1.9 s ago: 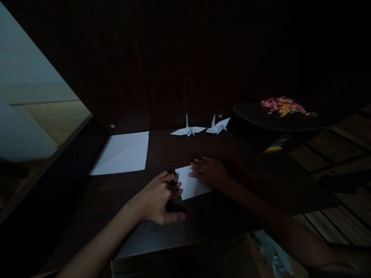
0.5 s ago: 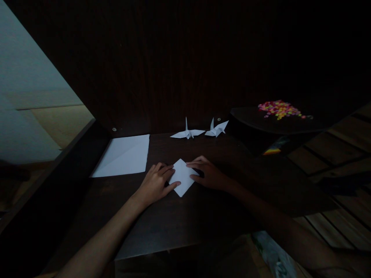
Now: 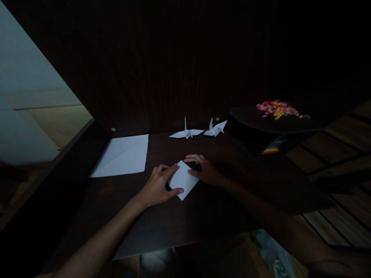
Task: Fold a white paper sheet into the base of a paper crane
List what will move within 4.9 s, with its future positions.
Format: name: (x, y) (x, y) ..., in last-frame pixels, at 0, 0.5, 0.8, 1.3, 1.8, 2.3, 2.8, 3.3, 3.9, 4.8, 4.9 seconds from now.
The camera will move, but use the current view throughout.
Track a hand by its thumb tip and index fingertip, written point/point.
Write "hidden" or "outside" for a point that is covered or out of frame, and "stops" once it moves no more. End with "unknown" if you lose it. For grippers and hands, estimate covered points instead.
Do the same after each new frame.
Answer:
folded white paper square: (183, 180) (185, 181) (185, 180) (187, 180) (187, 178) (187, 174) (184, 171) (185, 168) (185, 169) (185, 165) (184, 166)
left hand: (181, 191)/(180, 166) (182, 194)/(181, 164) (183, 190)/(181, 161) (181, 187)/(185, 169) (176, 186)/(186, 175) (180, 188)/(186, 181) (179, 183)/(181, 181) (180, 183)/(181, 180) (179, 181)/(179, 180) (179, 181)/(184, 180) (179, 181)/(184, 179)
right hand: (189, 171)/(184, 158) (188, 172)/(187, 157) (190, 172)/(188, 159) (193, 173)/(189, 167) (197, 176)/(190, 173) (195, 182)/(188, 179) (195, 186)/(187, 183) (198, 190)/(188, 184) (196, 189)/(187, 183) (196, 184)/(188, 181) (195, 184)/(187, 181)

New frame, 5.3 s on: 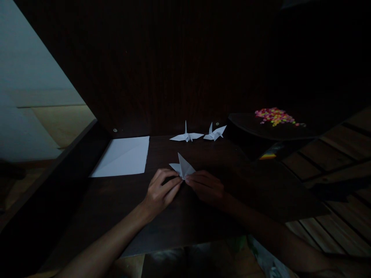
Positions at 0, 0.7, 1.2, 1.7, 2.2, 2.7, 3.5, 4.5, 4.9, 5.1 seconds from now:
folded white paper square: (184, 168) (183, 168) (183, 168) (183, 175) (176, 196) (180, 184) stops
left hand: (179, 183)/(184, 181) (177, 182)/(182, 181) (172, 174)/(169, 166) (173, 172)/(173, 170) (178, 181)/(178, 176) (179, 190)/(175, 167) (172, 176)/(172, 171) (171, 178)/(182, 175) stops
right hand: (193, 185)/(185, 183) (190, 185)/(184, 183) (195, 170)/(193, 169) (191, 170)/(190, 165) (184, 180)/(181, 172) (191, 179)/(194, 178) (188, 179)/(185, 167) (187, 176)/(177, 176) (188, 175)/(179, 174) (189, 178)/(178, 179)

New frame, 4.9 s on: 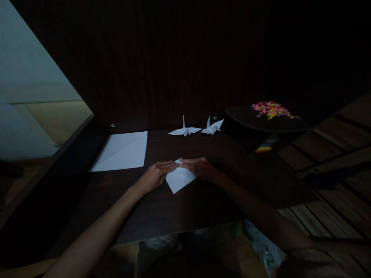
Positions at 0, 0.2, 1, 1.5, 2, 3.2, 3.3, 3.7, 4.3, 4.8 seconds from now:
left hand: (169, 172)/(181, 167) (167, 172)/(181, 167) (166, 172)/(180, 168) (165, 173)/(179, 170) (162, 174)/(179, 171) (163, 174)/(177, 171) (163, 174)/(177, 171) (163, 173)/(177, 171) (162, 170)/(172, 171) (162, 170)/(169, 168)
right hand: (187, 168)/(177, 167) (187, 171)/(177, 172) (183, 175)/(178, 171) (186, 172)/(178, 172) (187, 172)/(178, 172) (183, 174)/(176, 172) stops

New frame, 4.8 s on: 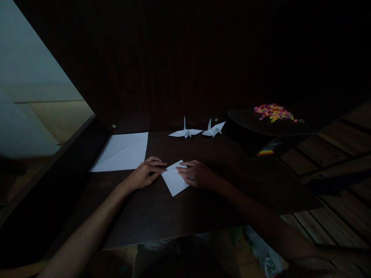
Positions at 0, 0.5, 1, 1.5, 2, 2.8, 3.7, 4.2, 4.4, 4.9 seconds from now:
folded white paper square: (176, 178) (176, 178) (176, 178) (176, 178) (176, 179) (178, 178) (185, 176) (185, 175) (183, 172) (183, 172)
left hand: (162, 172)/(169, 170) (161, 175)/(167, 174) (159, 172)/(162, 172) (163, 172)/(162, 174) (162, 171)/(160, 174) (160, 172)/(164, 171) (177, 188)/(180, 181) (182, 183)/(184, 172) (181, 181)/(182, 169) (182, 180)/(181, 169)
right hand: (183, 178)/(177, 174) (183, 178)/(177, 176) (183, 178)/(177, 175) (183, 178)/(177, 175) (183, 178)/(178, 176) (184, 178)/(178, 176) (186, 166)/(182, 166) (185, 168)/(182, 168) (185, 173)/(179, 166) (185, 180)/(178, 165)

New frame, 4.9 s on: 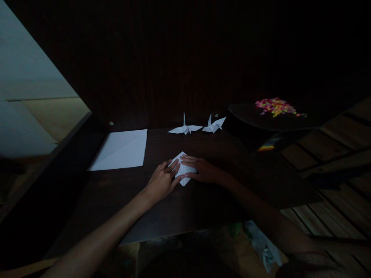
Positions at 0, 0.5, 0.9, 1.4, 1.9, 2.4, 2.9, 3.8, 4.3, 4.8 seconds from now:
left hand: (182, 177)/(182, 166) (184, 180)/(182, 164) (188, 189)/(184, 163) (182, 177)/(182, 164) (179, 173)/(182, 161) (178, 170)/(180, 159) (182, 178)/(180, 157) (184, 183)/(185, 176) (182, 174)/(180, 163) (181, 176)/(183, 164)
right hand: (185, 177)/(178, 162) (186, 177)/(178, 163) (186, 177)/(178, 162) (186, 177)/(179, 162) (185, 177)/(178, 162) (185, 177)/(179, 162) (185, 177)/(179, 164) (185, 178)/(179, 165) (188, 178)/(180, 163) (199, 174)/(188, 164)

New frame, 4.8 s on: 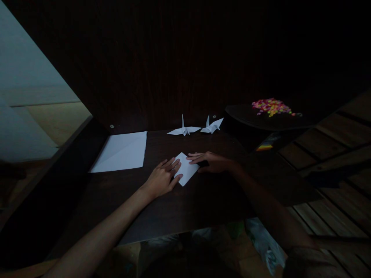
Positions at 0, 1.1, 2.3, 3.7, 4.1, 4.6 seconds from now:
left hand: (181, 177)/(182, 165) (182, 177)/(184, 166) (181, 178)/(189, 171) stops
right hand: (198, 174)/(187, 164) (193, 171)/(190, 167) (185, 162)/(186, 163) (190, 163)/(186, 162) stops

